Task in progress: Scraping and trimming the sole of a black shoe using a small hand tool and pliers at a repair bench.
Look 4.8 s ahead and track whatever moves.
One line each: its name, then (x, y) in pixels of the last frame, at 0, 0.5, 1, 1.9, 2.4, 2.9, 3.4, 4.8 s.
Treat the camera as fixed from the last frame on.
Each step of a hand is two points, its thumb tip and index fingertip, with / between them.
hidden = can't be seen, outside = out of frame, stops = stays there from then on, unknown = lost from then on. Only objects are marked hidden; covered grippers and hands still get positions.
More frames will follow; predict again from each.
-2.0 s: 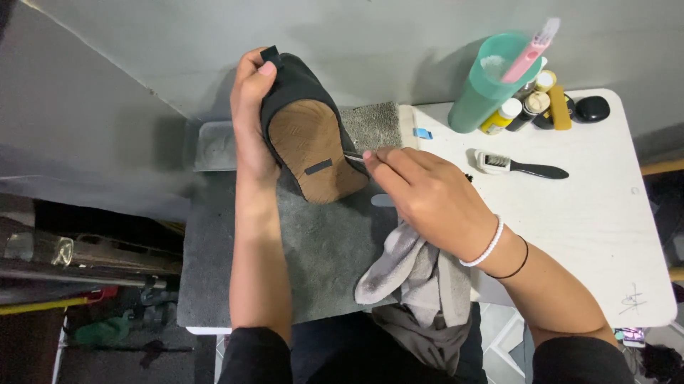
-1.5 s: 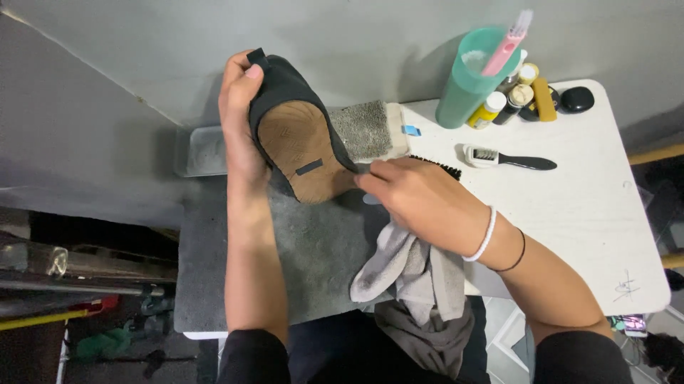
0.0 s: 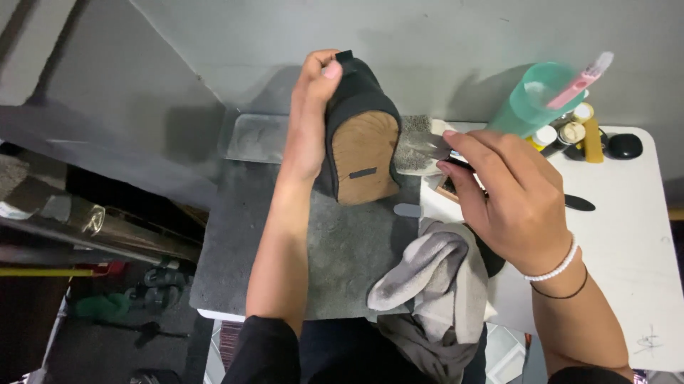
black shoe with brown sole: (361, 133) (365, 141) (372, 136) (389, 144) (389, 144) (387, 141) (392, 144) (398, 150)
black-handled thread snips: (440, 150) (433, 158) (440, 154) (447, 160) (451, 157) (458, 147) (460, 157) (451, 163)
left hand: (335, 67)/(348, 72) (353, 85)/(360, 56) (373, 100)/(368, 55) (395, 107)/(397, 73) (395, 111)/(397, 74) (389, 107)/(391, 72) (401, 113)/(402, 78) (405, 119)/(410, 85)
right hand: (449, 154)/(451, 135) (446, 160)/(446, 144) (461, 150)/(453, 143) (465, 158)/(464, 154) (470, 163)/(469, 149) (478, 150)/(477, 140) (471, 168)/(475, 143) (465, 167)/(465, 157)

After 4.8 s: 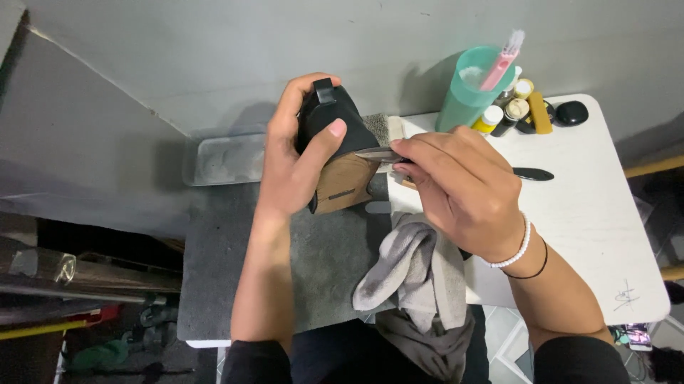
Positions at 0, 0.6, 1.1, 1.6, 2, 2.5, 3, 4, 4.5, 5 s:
black shoe with brown sole: (340, 151) (342, 151) (342, 151) (343, 150) (337, 150) (332, 134) (273, 123) (420, 101) (442, 137) (413, 162)
black-handled thread snips: (388, 156) (388, 156) (390, 156) (390, 155) (431, 146) (418, 134) (453, 92) (600, 41) (617, 57) (593, 98)
left hand: (339, 121)/(340, 89) (340, 120)/(341, 87) (341, 121)/(342, 90) (340, 121)/(343, 89) (336, 128)/(335, 86) (359, 127)/(310, 63) (186, 125)/(185, 70) (292, 111)/(261, 45) (391, 188)/(376, 102) (412, 194)/(370, 79)
right hand: (402, 158)/(399, 148) (403, 159)/(400, 149) (403, 159)/(400, 151) (405, 158)/(402, 149) (431, 150)/(443, 129) (421, 141)/(426, 116) (458, 107)/(452, 80) (583, 81)/(570, 52) (636, 66)/(583, 60) (615, 112)/(550, 100)

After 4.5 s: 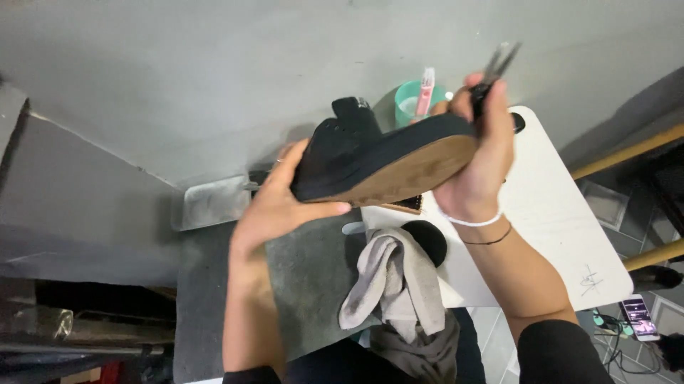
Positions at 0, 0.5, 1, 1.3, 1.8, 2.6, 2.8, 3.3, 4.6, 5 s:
black shoe with brown sole: (379, 158) (363, 182) (368, 186) (336, 153) (330, 147) (327, 144) (320, 141) (319, 141) (297, 134) (310, 140)
black-handled thread snips: (489, 81) (472, 114) (481, 93) (441, 114) (370, 160) (370, 154) (357, 166) (346, 170) (336, 179) (350, 178)
left hand: (347, 206)/(327, 136) (368, 210)/(316, 119) (364, 236)/(348, 170) (321, 187)/(320, 147) (336, 177)/(323, 156) (338, 172)/(328, 159) (330, 169)/(319, 156) (320, 165)/(320, 151) (304, 158)/(302, 158) (316, 166)/(315, 151)
right hand: (503, 87)/(469, 86) (488, 123)/(444, 119) (500, 100)/(460, 75) (425, 127)/(449, 83) (382, 162)/(381, 153) (385, 162)/(378, 146) (378, 170)/(365, 157) (374, 172)/(356, 162) (355, 184)/(345, 172) (367, 178)/(357, 168)

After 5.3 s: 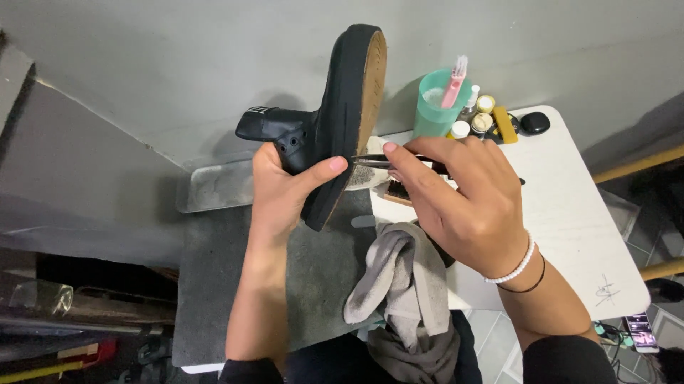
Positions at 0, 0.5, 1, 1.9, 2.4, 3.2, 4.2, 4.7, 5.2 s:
black shoe with brown sole: (337, 128) (341, 129) (338, 127) (336, 127) (336, 126) (324, 122) (319, 116) (355, 194) (346, 203)
black-handled thread snips: (387, 162) (397, 153) (397, 151) (386, 152) (388, 153) (390, 156) (443, 131) (454, 159) (390, 154)
left hand: (345, 158)/(334, 148) (350, 161)/(335, 146) (346, 159)/(332, 145) (346, 158)/(329, 163) (346, 160)/(331, 153) (345, 158)/(276, 184) (341, 151)/(301, 138) (325, 142)/(318, 174) (315, 175)/(315, 200)
right hand: (399, 159)/(390, 145) (406, 153)/(403, 135) (406, 156)/(407, 136) (401, 160)/(398, 140) (400, 160)/(398, 143) (402, 158)/(398, 146) (444, 134)/(449, 111) (440, 159)/(438, 127) (378, 157)/(375, 137)

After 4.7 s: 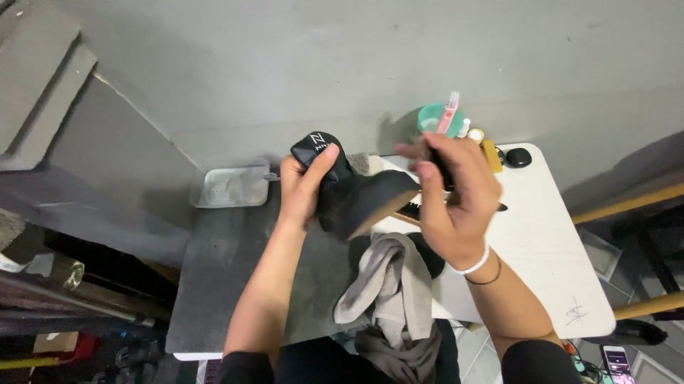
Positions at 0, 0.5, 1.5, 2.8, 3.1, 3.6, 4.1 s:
black shoe with brown sole: (355, 195) (345, 208) (381, 234) (338, 179) (343, 175) (354, 176) (356, 175)
black-handled thread snips: (436, 163) (387, 160) (439, 147) (384, 157) (371, 161) (388, 168) (381, 173)
left hand: (333, 149)/(324, 176) (319, 180)/(317, 203) (374, 201)/(403, 201) (303, 134)/(353, 145) (314, 135)/(351, 144) (344, 146)/(361, 144) (345, 150)/(361, 144)
right hand: (425, 161)/(425, 138) (377, 162)/(376, 144) (430, 153)/(439, 130) (395, 163)/(387, 150) (384, 164)/(375, 158) (393, 176)/(389, 159) (392, 186)/(389, 168)

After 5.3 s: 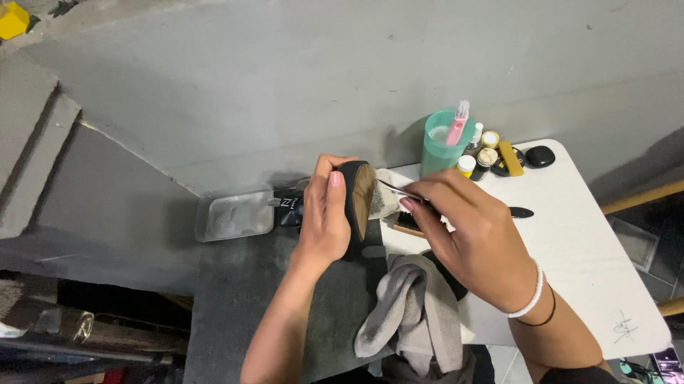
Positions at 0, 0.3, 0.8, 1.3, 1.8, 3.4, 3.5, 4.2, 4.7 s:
black shoe with brown sole: (356, 205) (354, 206) (359, 209) (361, 209) (365, 209) (322, 213) (320, 212) (324, 206) (347, 195)
black-handled thread snips: (404, 193) (410, 198) (395, 192) (406, 190) (408, 181) (429, 149) (435, 143) (415, 150) (394, 157)
left hand: (333, 175)/(357, 167) (331, 172)/(354, 168) (341, 176)/(364, 169) (344, 177)/(365, 170) (348, 176)/(367, 163) (393, 189)/(395, 173) (389, 189)/(391, 171) (379, 162)/(375, 150) (381, 170)/(373, 165)
right hand: (409, 201)/(409, 193) (409, 211)/(408, 188) (409, 203)/(398, 178) (412, 204)/(408, 176) (408, 197)/(410, 162) (433, 149)/(432, 172) (441, 149)/(432, 156) unknown

